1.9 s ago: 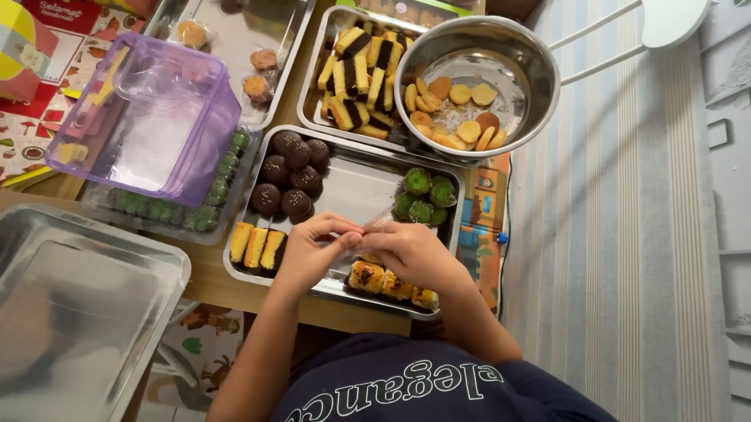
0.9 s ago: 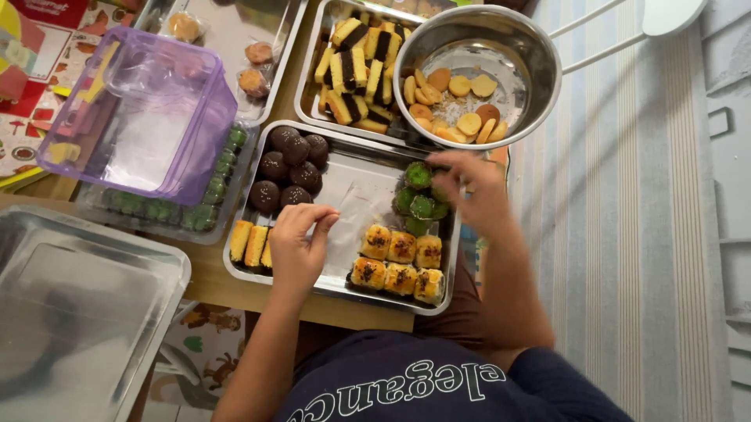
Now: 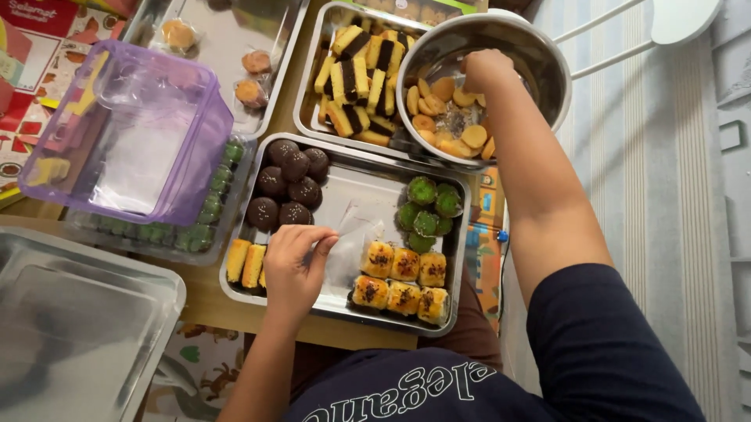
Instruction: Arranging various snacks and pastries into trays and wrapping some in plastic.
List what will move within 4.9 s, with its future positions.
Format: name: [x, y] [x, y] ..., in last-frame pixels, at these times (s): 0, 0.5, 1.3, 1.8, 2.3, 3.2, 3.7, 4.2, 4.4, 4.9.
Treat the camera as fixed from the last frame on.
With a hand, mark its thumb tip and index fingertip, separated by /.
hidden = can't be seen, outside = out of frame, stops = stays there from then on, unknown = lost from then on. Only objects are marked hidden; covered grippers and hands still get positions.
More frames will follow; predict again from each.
small clear plastic wrapper: [353, 236] [353, 241] [355, 241] [356, 241] [355, 241] [350, 229] [358, 232] [362, 251] [363, 255] [366, 257]
round golden sandwich cookie: [480, 97] [485, 95] [492, 91] [490, 100] [486, 96] [483, 97] [416, 193] [392, 251] [382, 252] [374, 257]
left hand: [336, 240]/[334, 236] [339, 241]/[337, 236] [341, 242]/[339, 236] [343, 240]/[339, 236] [342, 241]/[338, 236] [337, 232]/[334, 228] [342, 231]/[340, 230] [359, 246]/[357, 245] [358, 248]/[357, 247] [357, 256]/[342, 242]
right hand: [473, 95]/[463, 74] [439, 101]/[451, 95] [500, 93]/[499, 80] [500, 108]/[504, 93] [493, 100]/[493, 90] [480, 110]/[493, 87] [408, 206]/[416, 162] [390, 259]/[391, 218] [382, 258]/[397, 225] [375, 258]/[385, 234]

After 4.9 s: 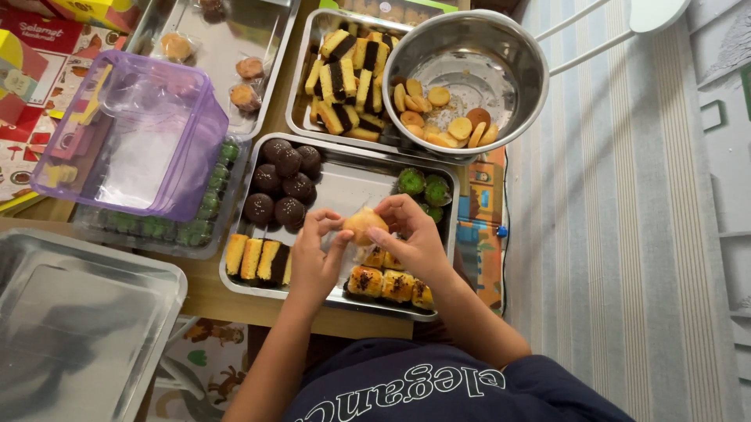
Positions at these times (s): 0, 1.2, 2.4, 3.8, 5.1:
small clear plastic wrapper: [360, 233] [359, 238] [351, 203] [358, 211] [356, 196]
round golden sandwich cookie: [365, 226] [358, 251] [344, 220] [358, 217] [356, 195]
left hand: [351, 232]/[337, 221] [357, 236]/[353, 223] [349, 218]/[343, 204] [342, 215]/[340, 211] [337, 214]/[340, 220]
right hand: [368, 233]/[377, 212] [357, 236]/[360, 233] [382, 209]/[382, 190] [377, 210]/[377, 217] [381, 208]/[378, 216]

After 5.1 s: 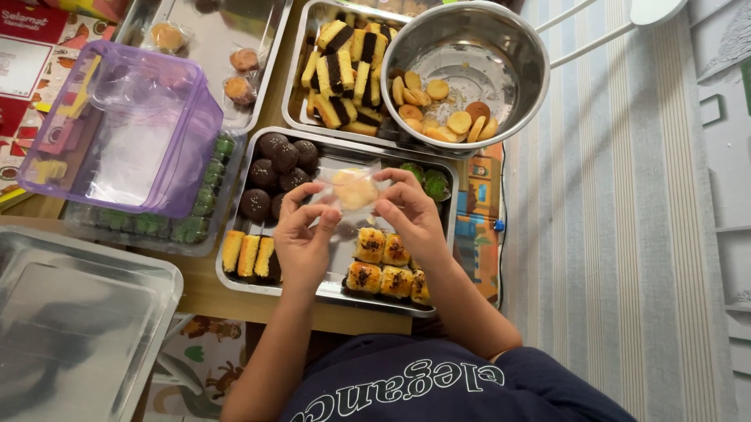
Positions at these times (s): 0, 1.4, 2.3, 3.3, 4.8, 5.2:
small clear plastic wrapper: [353, 190] [353, 189] [232, 105] [228, 100] [233, 80] [233, 80]
round golden sandwich cookie: [353, 189] [352, 189] [229, 96] [222, 93] [233, 78] [233, 78]
left hand: [334, 207]/[338, 214] [337, 247]/[300, 216] [333, 284]/[314, 265] [331, 280]/[312, 262] [171, 138]/[140, 120] [166, 154]/[156, 139]
right hand: [379, 201]/[376, 209] [358, 200]/[350, 179] [237, 106]/[229, 96] [247, 120]/[227, 105] [397, 271]/[389, 261] [459, 222]/[470, 203]

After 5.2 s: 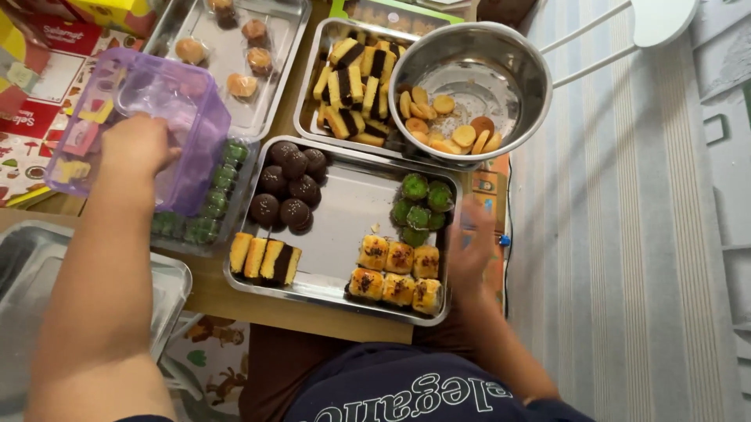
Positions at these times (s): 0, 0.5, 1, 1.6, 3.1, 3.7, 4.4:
round steel mixing bowl: [468, 91] [468, 91] [468, 91] [468, 91] [468, 91] [467, 85] [499, 77]
left hand: [173, 156]/[163, 142] [166, 156]/[167, 151] [160, 161]/[174, 135] [169, 149]/[166, 107] [97, 37]/[67, 107] [101, 124]/[108, 113] [251, 186]/[231, 168]
right hand: [454, 224]/[464, 205] [469, 165]/[480, 155] [480, 165]/[482, 157] [475, 186]/[492, 164] [450, 183]/[461, 160] [498, 136]/[522, 127] [525, 142]/[571, 129]

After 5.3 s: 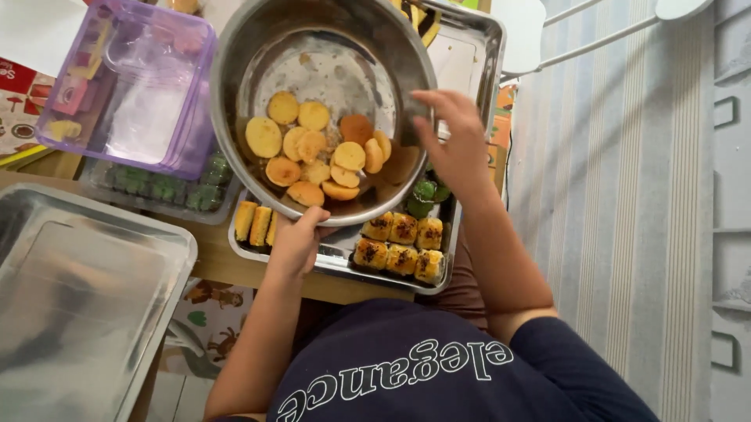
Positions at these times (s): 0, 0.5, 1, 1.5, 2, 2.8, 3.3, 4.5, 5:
round steel mixing bowl: [323, 103] [346, 110] [346, 110] [332, 108] [331, 107] [335, 108] [339, 108] [298, 77] [228, 44]
pale yellow round cookie pair: [349, 156] [349, 156] [371, 160] [361, 151] [358, 145] [357, 158] [362, 161] [415, 113] [365, 164]
left hand: [328, 214]/[306, 191] [347, 215]/[322, 193] [348, 216]/[327, 194] [344, 213]/[314, 189] [343, 213]/[313, 191] [344, 213]/[309, 187] [345, 215]/[311, 189] [313, 195]/[287, 164] [293, 174]/[255, 155]
right hand: [413, 119]/[412, 93] [393, 149]/[393, 127] [377, 165]/[373, 138] [372, 146]/[366, 142] [367, 150]/[367, 133] [369, 171]/[358, 144] [371, 172]/[366, 146] [415, 139]/[429, 94] [363, 171]/[368, 150]

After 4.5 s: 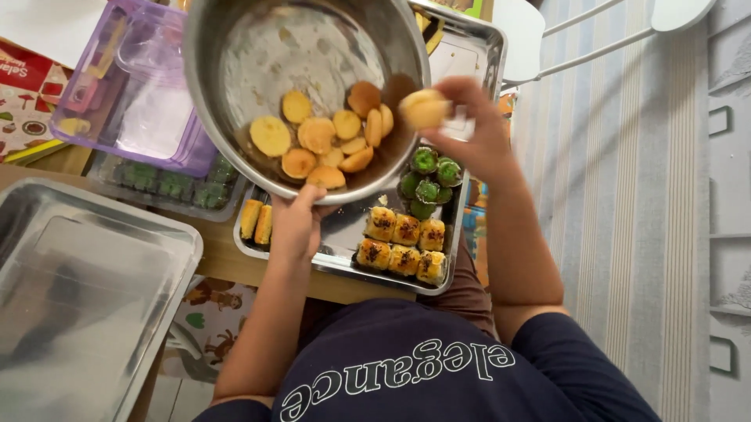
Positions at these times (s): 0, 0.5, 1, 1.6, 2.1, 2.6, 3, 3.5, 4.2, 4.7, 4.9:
round steel mixing bowl: [306, 76] [240, 43] [257, 58] [291, 66] [308, 78] [317, 79] [248, 43] [246, 43] [259, 46] [299, 70] [327, 80]
pale yellow round cookie pair: [425, 109] [370, 162] hidden hidden hidden hidden [359, 164] [359, 164] hidden hidden hidden
orange-gold round cookie pair: [316, 135] [316, 135] [316, 135] [316, 135] [321, 130] [339, 88] [412, 150] [375, 157] [378, 166] hidden hidden
left hand: [319, 193]/[294, 162] [301, 171]/[263, 153] [305, 182]/[268, 165] [317, 192]/[305, 166] [323, 197]/[310, 171] [325, 197]/[307, 168] [302, 171]/[263, 153] [302, 171]/[264, 151] [307, 172]/[269, 152] [317, 189]/[304, 160] [330, 195]/[313, 162]
right hand: [421, 137]/[436, 93] [368, 170]/[373, 150] [378, 142]/[381, 134] [361, 84]/[358, 84] [337, 144]/[331, 108] [343, 94]/[343, 76] [404, 158]/[407, 132] [386, 167]/[386, 150] [379, 174]/[384, 151] [438, 67]/[430, 63] [345, 104]/[336, 94]

